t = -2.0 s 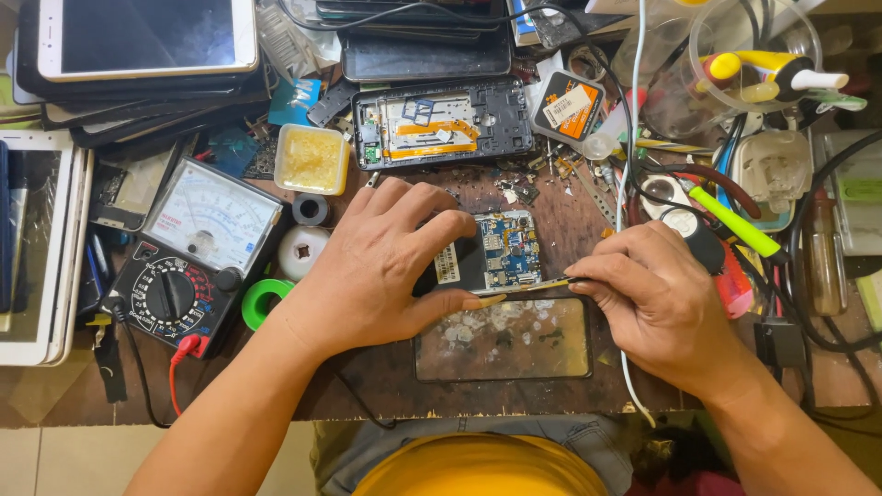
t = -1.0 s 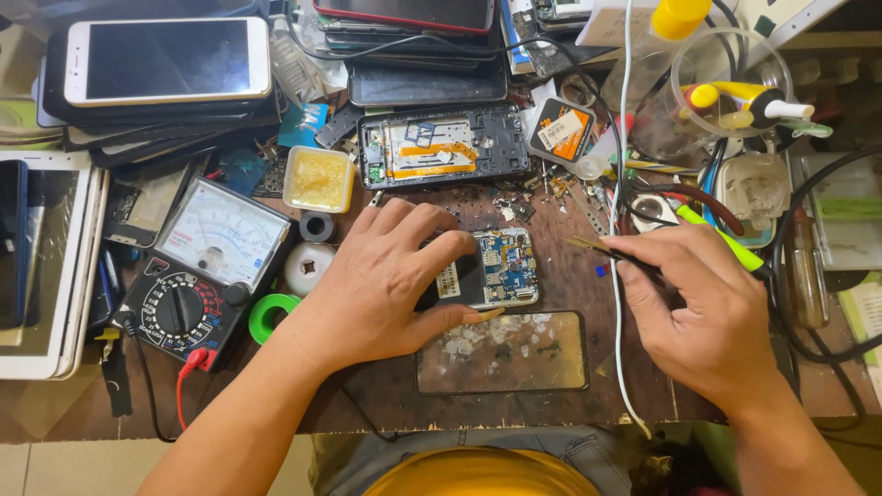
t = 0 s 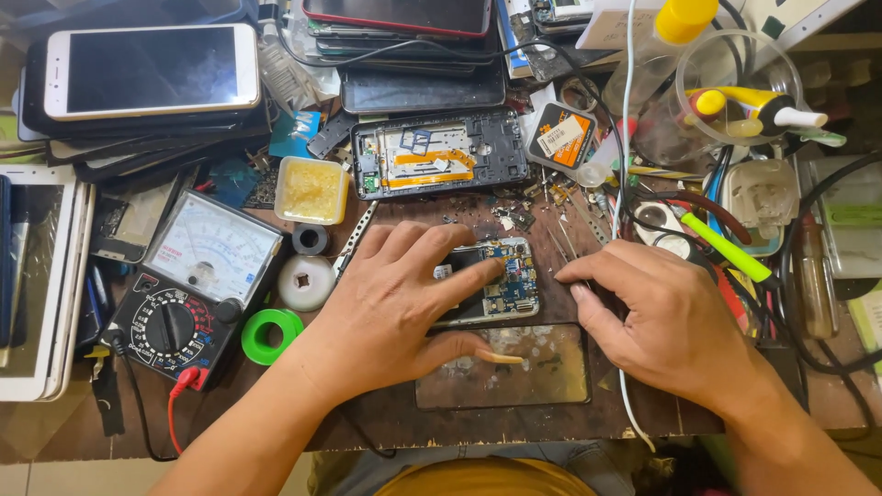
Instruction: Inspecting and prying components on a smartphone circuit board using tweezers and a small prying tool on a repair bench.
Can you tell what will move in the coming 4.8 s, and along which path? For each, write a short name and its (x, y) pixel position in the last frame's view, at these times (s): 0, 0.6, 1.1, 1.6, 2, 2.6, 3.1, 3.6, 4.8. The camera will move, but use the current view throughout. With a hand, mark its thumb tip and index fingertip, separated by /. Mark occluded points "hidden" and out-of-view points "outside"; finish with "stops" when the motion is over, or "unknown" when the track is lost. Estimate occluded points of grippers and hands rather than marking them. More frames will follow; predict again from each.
metal tweezers: (586, 278) (612, 290) (609, 307) (595, 311) (597, 312) (604, 307) (598, 311) (609, 316) (598, 323)
left hand: (501, 352)/(496, 267) (501, 333)/(466, 250) (497, 340)/(460, 251) (494, 333)/(463, 252) (496, 334)/(461, 254) (497, 336)/(463, 251) (497, 335)/(463, 253) (505, 345)/(498, 264) (503, 345)/(517, 264)
right hand: (580, 289)/(567, 279) (607, 289)/(577, 286) (573, 303)/(557, 278) (566, 303)/(541, 282) (567, 304)/(540, 283) (571, 296)/(550, 280) (568, 306)/(543, 285) (579, 303)/(553, 290) (570, 312)/(541, 293)

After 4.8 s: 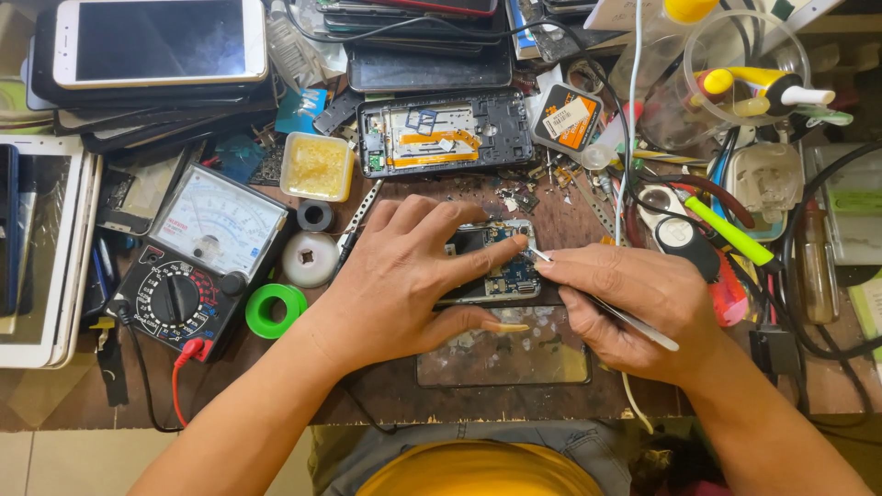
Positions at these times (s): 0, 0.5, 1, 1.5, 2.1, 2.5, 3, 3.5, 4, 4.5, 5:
metal tweezers: (599, 299) (591, 317) (573, 319) (567, 319) (562, 318) (557, 317) (550, 310) (555, 309) (654, 270) (591, 268) (582, 268)
left hand: (504, 322)/(520, 241) (498, 309)/(516, 254) (503, 310)/(515, 254) (503, 309)/(514, 253) (499, 309)/(512, 255) (501, 308)/(514, 254) (503, 308)/(514, 248) (502, 296)/(511, 250) (501, 302)/(512, 252) (498, 309)/(516, 253) (492, 307)/(510, 240)
right hand: (572, 289)/(543, 270) (570, 317)/(553, 285) (554, 323)/(542, 292) (553, 320)/(537, 291) (542, 318)/(537, 283) (547, 300)/(533, 281) (543, 309)/(526, 283) (545, 300)/(532, 277) (669, 272)/(621, 229) (560, 315)/(579, 256) (721, 238)/(747, 229)

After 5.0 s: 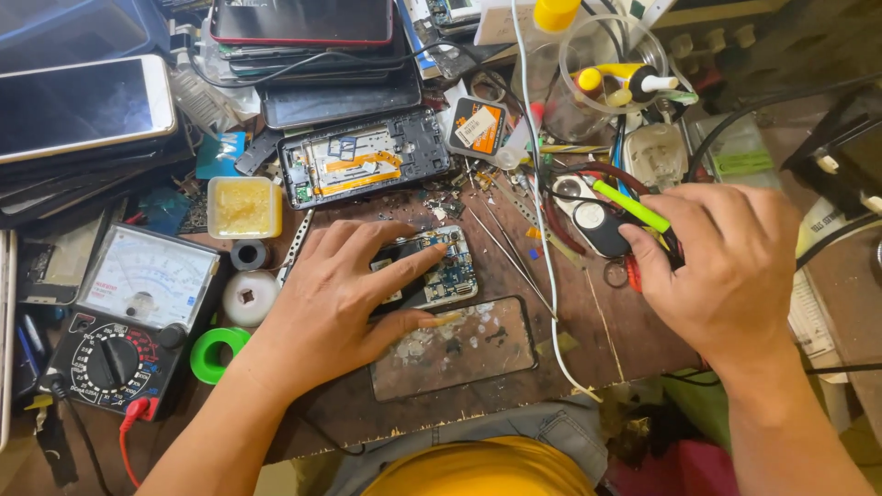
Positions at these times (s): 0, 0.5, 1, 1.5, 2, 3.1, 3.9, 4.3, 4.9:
lime green precision screwdriver: (633, 207) (656, 201) (558, 143) (465, 177) (457, 187) (428, 199) (443, 187) (434, 194) (448, 185)
opened smartphone with blue circuit board: (402, 277) (398, 278) (391, 277) (387, 271) (391, 276) (391, 278) (391, 280) (393, 279) (384, 279)
left hand: (435, 317)/(440, 252) (431, 304)/(418, 243) (438, 309)/(394, 259) (433, 302)/(405, 244) (435, 306)/(406, 249) (437, 310)/(407, 251) (440, 321)/(408, 252) (438, 318)/(406, 252) (434, 351)/(427, 319)
right hand: (632, 218)/(651, 206) (672, 204)/(684, 203) (581, 115)/(600, 100) (442, 192)/(467, 137) (441, 200)/(459, 147) (433, 212)/(431, 173) (471, 173)/(446, 140) (448, 203)/(438, 152) (444, 191)/(442, 141)

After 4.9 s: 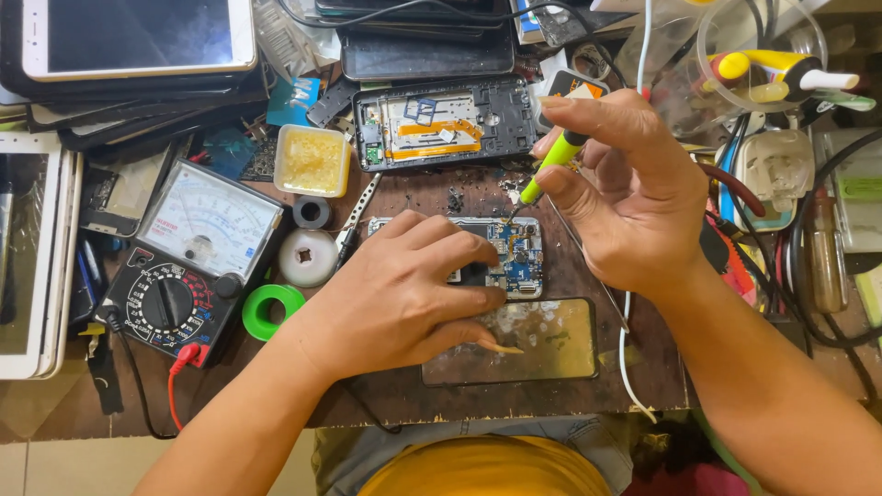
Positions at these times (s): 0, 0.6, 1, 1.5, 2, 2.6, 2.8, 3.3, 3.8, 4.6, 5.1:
lime green precision screwdriver: (551, 165) (545, 172) (548, 174) (543, 168) (539, 177) (538, 172) (552, 163) (594, 107) (560, 110) (545, 112) (572, 102)
left hand: (502, 343)/(493, 307) (508, 351)/(506, 305) (505, 347)/(499, 304) (506, 332)/(484, 295) (500, 292)/(456, 259) (494, 279)/(451, 253) (494, 277)/(461, 244) (500, 245)/(461, 150) (505, 234)/(448, 98) (498, 214)/(450, 110) (492, 203)/(443, 104)
right hand: (541, 172)/(555, 114) (536, 178)/(545, 126) (525, 206)/(540, 135) (551, 166)/(541, 116) (538, 207)/(541, 135) (530, 207)/(540, 120) (544, 175)/(568, 103) (590, 104)/(657, 71) (560, 110)/(623, 90) (547, 114)/(606, 93) (574, 103)/(644, 83)

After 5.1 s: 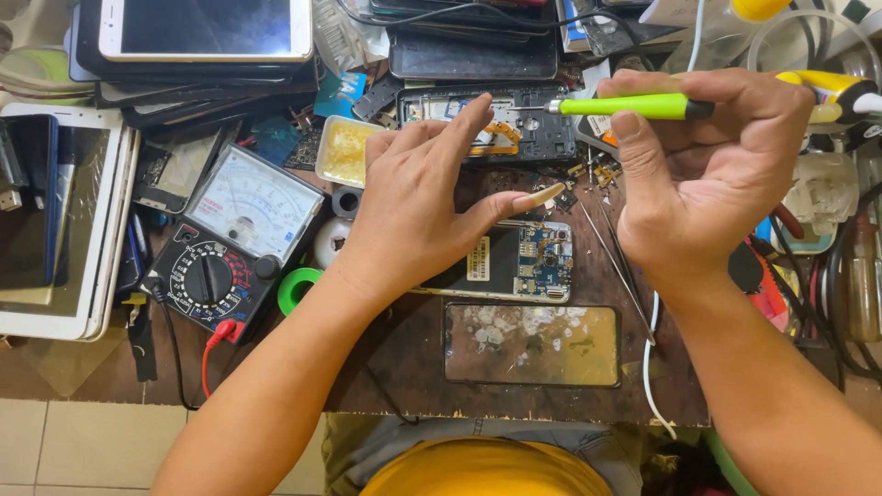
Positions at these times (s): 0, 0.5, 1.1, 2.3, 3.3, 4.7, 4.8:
lime green precision screwdriver: (623, 106) (679, 128) (610, 243) (578, 258) (562, 278) (568, 256) (573, 263)
left hand: (527, 203)/(488, 103) (511, 212)/(464, 116) (520, 317)/(509, 224) (519, 318)/(500, 231) (520, 314)/(499, 228) (522, 316)/(498, 233) (522, 313)/(503, 228)
right hand: (624, 107)/(699, 91) (678, 123)/(774, 77) (601, 246)/(651, 204) (574, 267)/(602, 226) (582, 340)/(579, 298) (595, 247)/(544, 231) (589, 300)/(552, 251)

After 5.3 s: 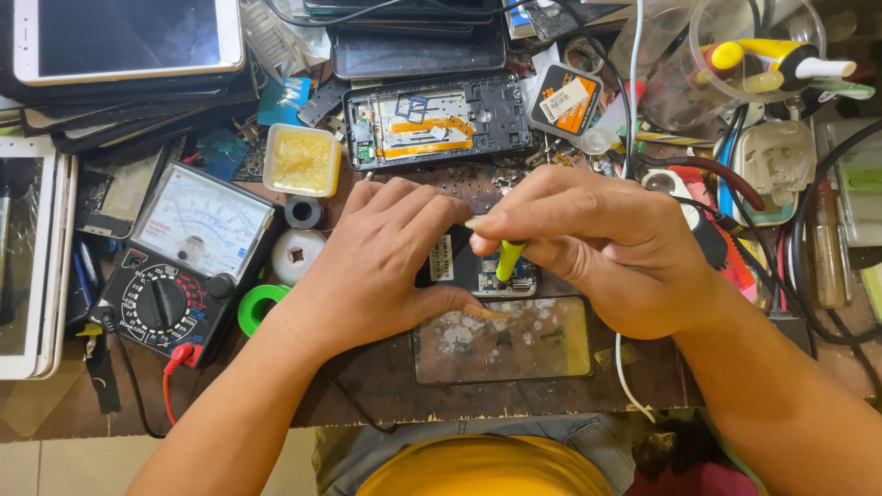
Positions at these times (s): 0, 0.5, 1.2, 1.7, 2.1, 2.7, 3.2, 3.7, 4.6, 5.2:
lime green precision screwdriver: (510, 256) (510, 263) (558, 169) (592, 104) (545, 95) (509, 116) (523, 118) (621, 132) (588, 204) (576, 217)
left hand: (489, 315)/(458, 229) (487, 311)/(459, 230) (486, 316)/(460, 228) (477, 254)/(428, 169) (478, 232)/(419, 104) (478, 224)/(430, 102) (459, 196)/(419, 98) (466, 215)/(414, 100) (486, 311)/(456, 207) (486, 310)/(456, 212)
right hand: (528, 243)/(487, 229) (515, 301)/(493, 247) (553, 170)/(579, 96) (602, 92)/(663, 53) (550, 93)/(608, 78) (514, 120)/(566, 104) (529, 119)/(589, 102) (624, 121)/(718, 82) (576, 195)/(622, 149) (558, 204)/(606, 168)

